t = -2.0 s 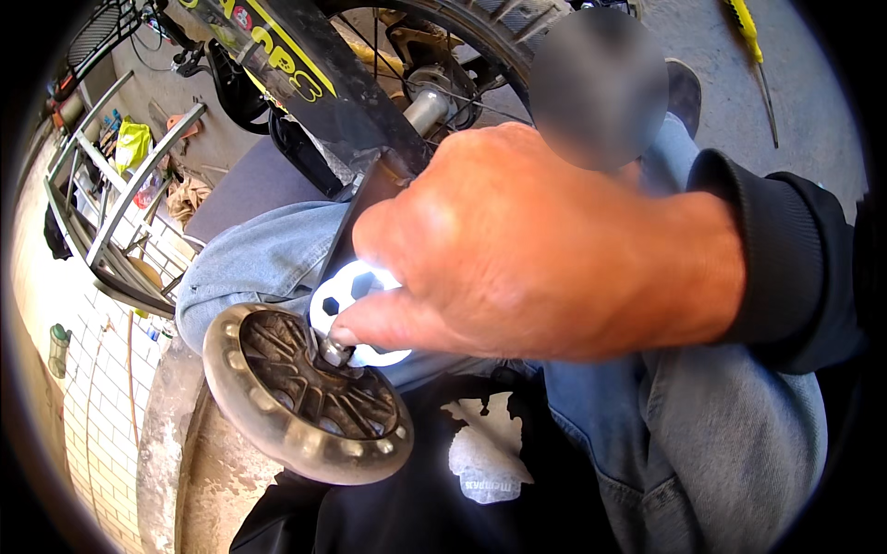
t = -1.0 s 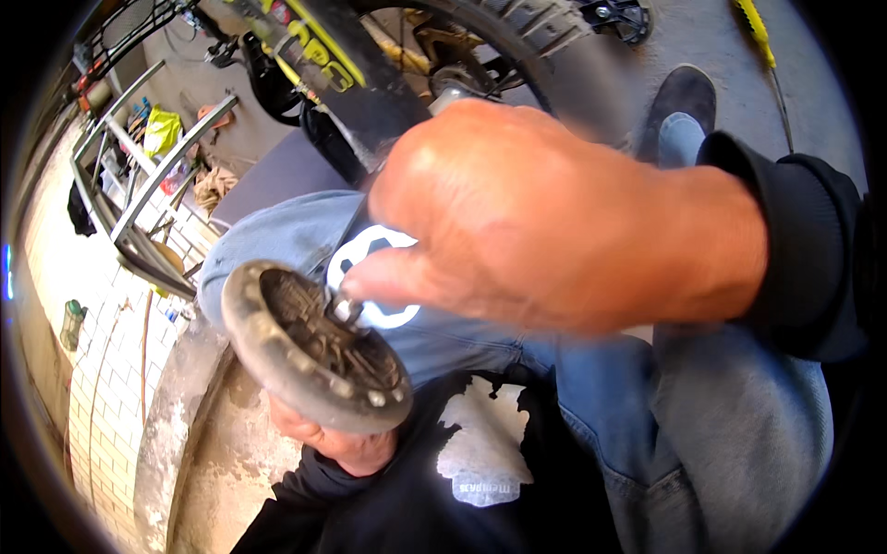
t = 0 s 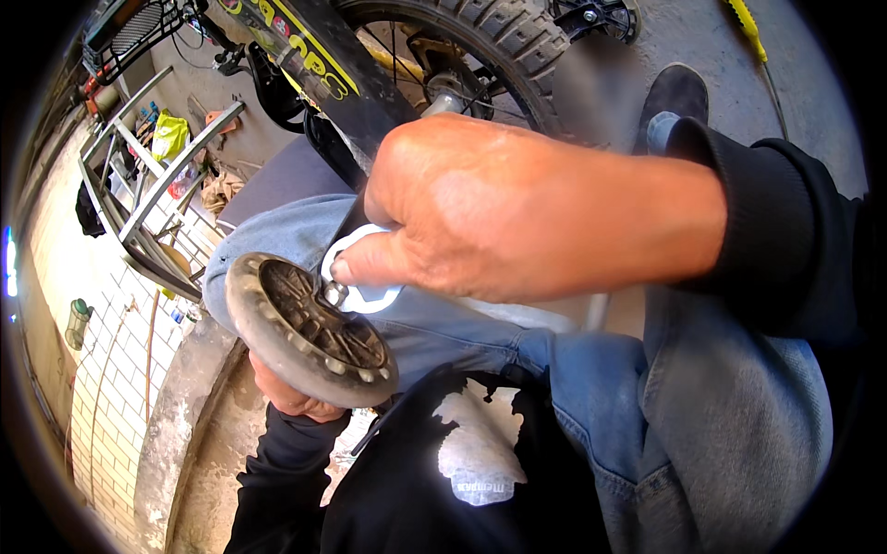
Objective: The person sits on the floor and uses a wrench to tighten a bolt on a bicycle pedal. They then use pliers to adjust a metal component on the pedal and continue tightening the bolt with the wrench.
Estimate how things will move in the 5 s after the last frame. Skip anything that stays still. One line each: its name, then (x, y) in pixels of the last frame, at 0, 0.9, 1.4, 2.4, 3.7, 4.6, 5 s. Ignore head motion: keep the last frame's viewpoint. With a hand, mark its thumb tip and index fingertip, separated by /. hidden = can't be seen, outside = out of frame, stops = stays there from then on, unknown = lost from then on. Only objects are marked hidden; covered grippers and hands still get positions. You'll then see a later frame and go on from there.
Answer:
flat multi-hole wrench: (369, 269) (397, 252) hidden (398, 379) (383, 320) (389, 344) (371, 329)
small spoked training wheel: (312, 330) (340, 310) (404, 210) (384, 211) (393, 205) stops
left hand: (284, 350)/(283, 269) (320, 339)/(311, 293) (281, 197)/(323, 186) (260, 203)/(338, 167) (279, 194)/(327, 165) (253, 168)/(329, 160) (251, 168)/(327, 152)
right hand: (365, 269)/(427, 229) (382, 247)/(469, 229) unknown

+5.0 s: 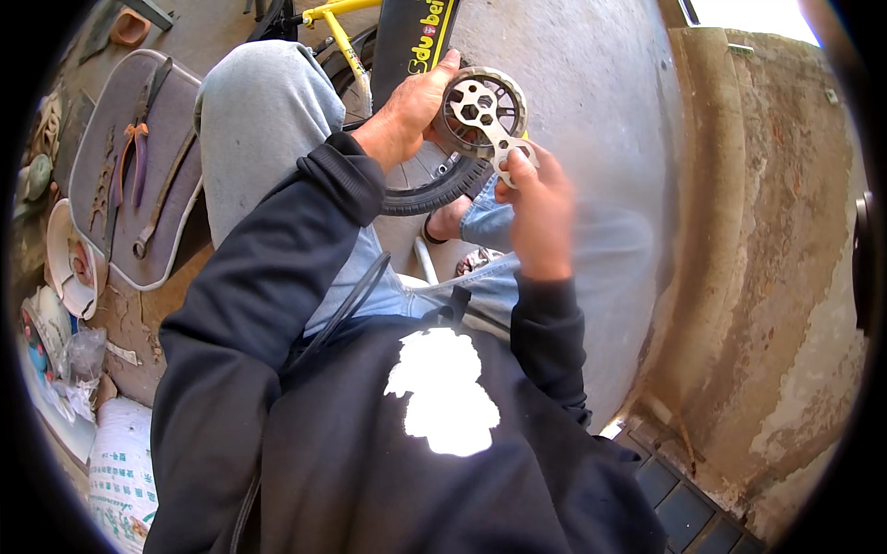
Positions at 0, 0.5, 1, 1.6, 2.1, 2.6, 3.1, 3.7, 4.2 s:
flat multi-hole wrench: (493, 132) (501, 134) (500, 140) (492, 128) (495, 130) (502, 114) (504, 116) (496, 123) (490, 118)
right hand: (515, 154)/(510, 144) (526, 165)/(525, 149) (551, 162)/(536, 147) (544, 151)/(528, 137) (536, 163)/(521, 152) (543, 152)/(529, 141) (531, 151)/(532, 133) (516, 151)/(509, 154) (510, 153)/(498, 161)

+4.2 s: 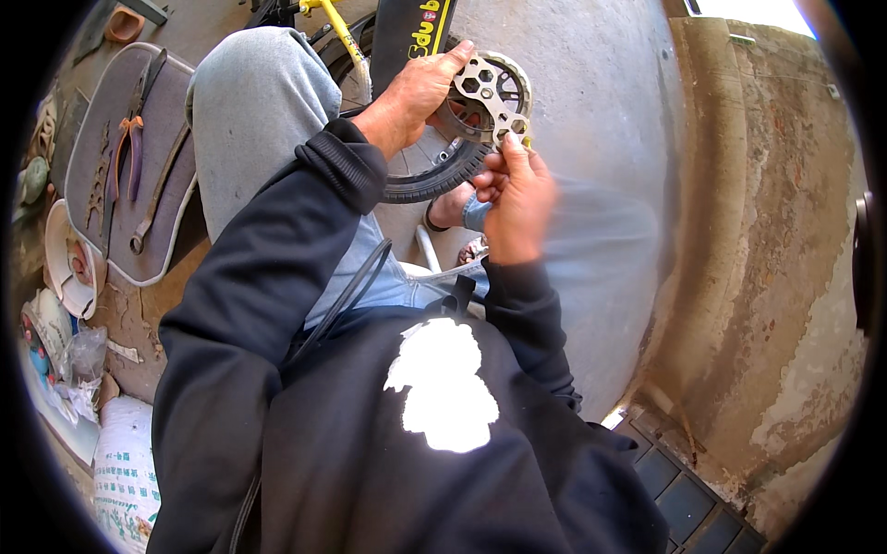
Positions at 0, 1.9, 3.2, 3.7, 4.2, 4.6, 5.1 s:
flat multi-hole wrench: (493, 102) (432, 136) (530, 161) (565, 145) (570, 104) (563, 109) (564, 112)
left hand: (469, 45)/(484, 73) (456, 36)/(476, 75) (486, 57)/(477, 78) (451, 42)/(458, 70) (396, 84)/(458, 83) (399, 85)/(459, 77) (419, 84)/(461, 77)
right hand: (514, 138)/(501, 146) (454, 119)/(452, 117) (536, 168)/(530, 160) (562, 154)/(553, 154) (574, 108)/(566, 109) (569, 111)/(560, 110) (569, 115)/(561, 114)

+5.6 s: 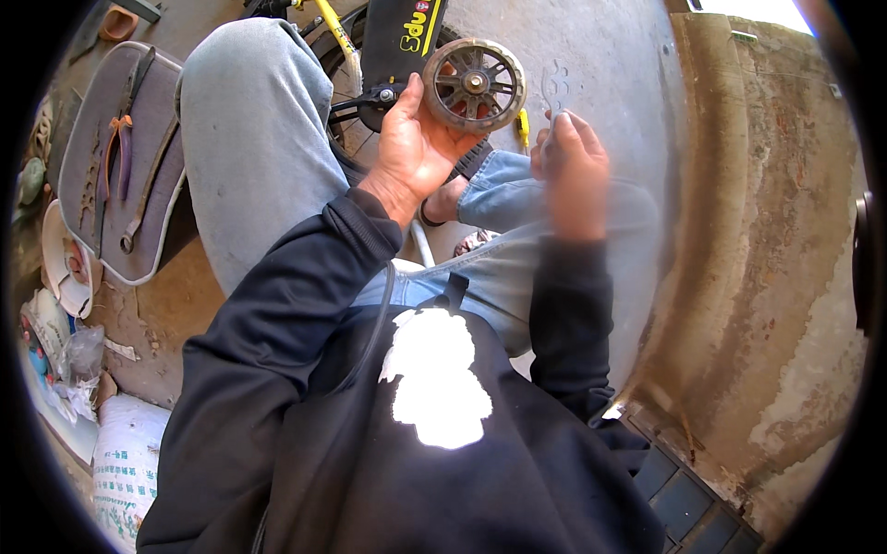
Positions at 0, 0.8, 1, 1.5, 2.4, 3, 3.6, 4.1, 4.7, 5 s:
flat multi-hole wrench: (556, 108) (479, 124) (471, 125) (474, 127) (514, 113) (516, 110) (476, 124) (462, 124) (516, 120) (514, 111)
right hand: (564, 120)/(552, 118) (486, 127)/(485, 142) (476, 128)/(472, 147) (481, 131)/(478, 151) (520, 112)/(529, 123) (525, 109)/(536, 121) (484, 126)/(475, 147) (468, 125)/(454, 145) (528, 126)/(524, 141) (524, 113)/(526, 125)

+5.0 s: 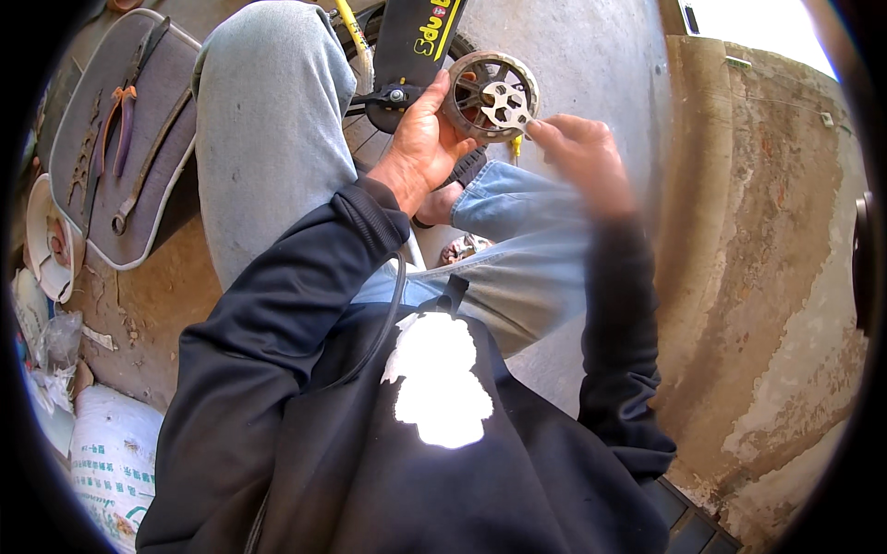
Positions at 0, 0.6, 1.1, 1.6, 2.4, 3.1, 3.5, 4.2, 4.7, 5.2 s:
flat multi-hole wrench: (524, 122) (530, 112) (534, 94) (532, 104) (531, 99) (527, 118) (504, 128) (478, 133) (488, 132) (505, 130)
right hand: (534, 125)/(533, 135) (542, 110)/(540, 111) (546, 92)/(546, 95) (541, 101)/(543, 103) (539, 93)/(549, 97) (536, 115)/(547, 130) (513, 131)/(518, 151) (482, 132)/(469, 151) (491, 135)/(484, 155) (513, 134)/(517, 154)

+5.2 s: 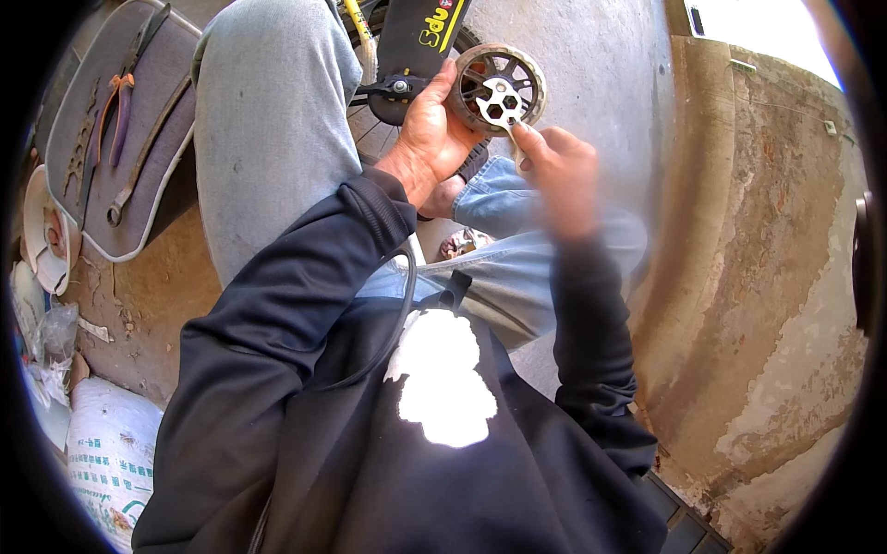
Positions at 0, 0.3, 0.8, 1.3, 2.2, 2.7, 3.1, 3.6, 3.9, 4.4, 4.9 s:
flat multi-hole wrench: (511, 125) (519, 122) (530, 116) (540, 98) (492, 122) (484, 125) (480, 127) (476, 125) (480, 126) (481, 126) (491, 127)
left hand: (443, 62)/(483, 62) (445, 60)/(485, 62) (445, 61)/(486, 62) (451, 59)/(494, 60) (451, 57)/(485, 61) (457, 59)/(490, 65) (457, 59)/(489, 64) (458, 58)/(494, 71) (465, 61)/(495, 66) stops
right hand: (520, 129)/(522, 150) (528, 126)/(533, 142) (538, 119)/(548, 131) (549, 92)/(556, 96) (503, 122)/(485, 142) (494, 123)/(478, 142) (494, 124)/(474, 148) (487, 119)/(470, 140) (489, 123)/(469, 146) (489, 125)/(475, 141) (500, 131)/(481, 153)

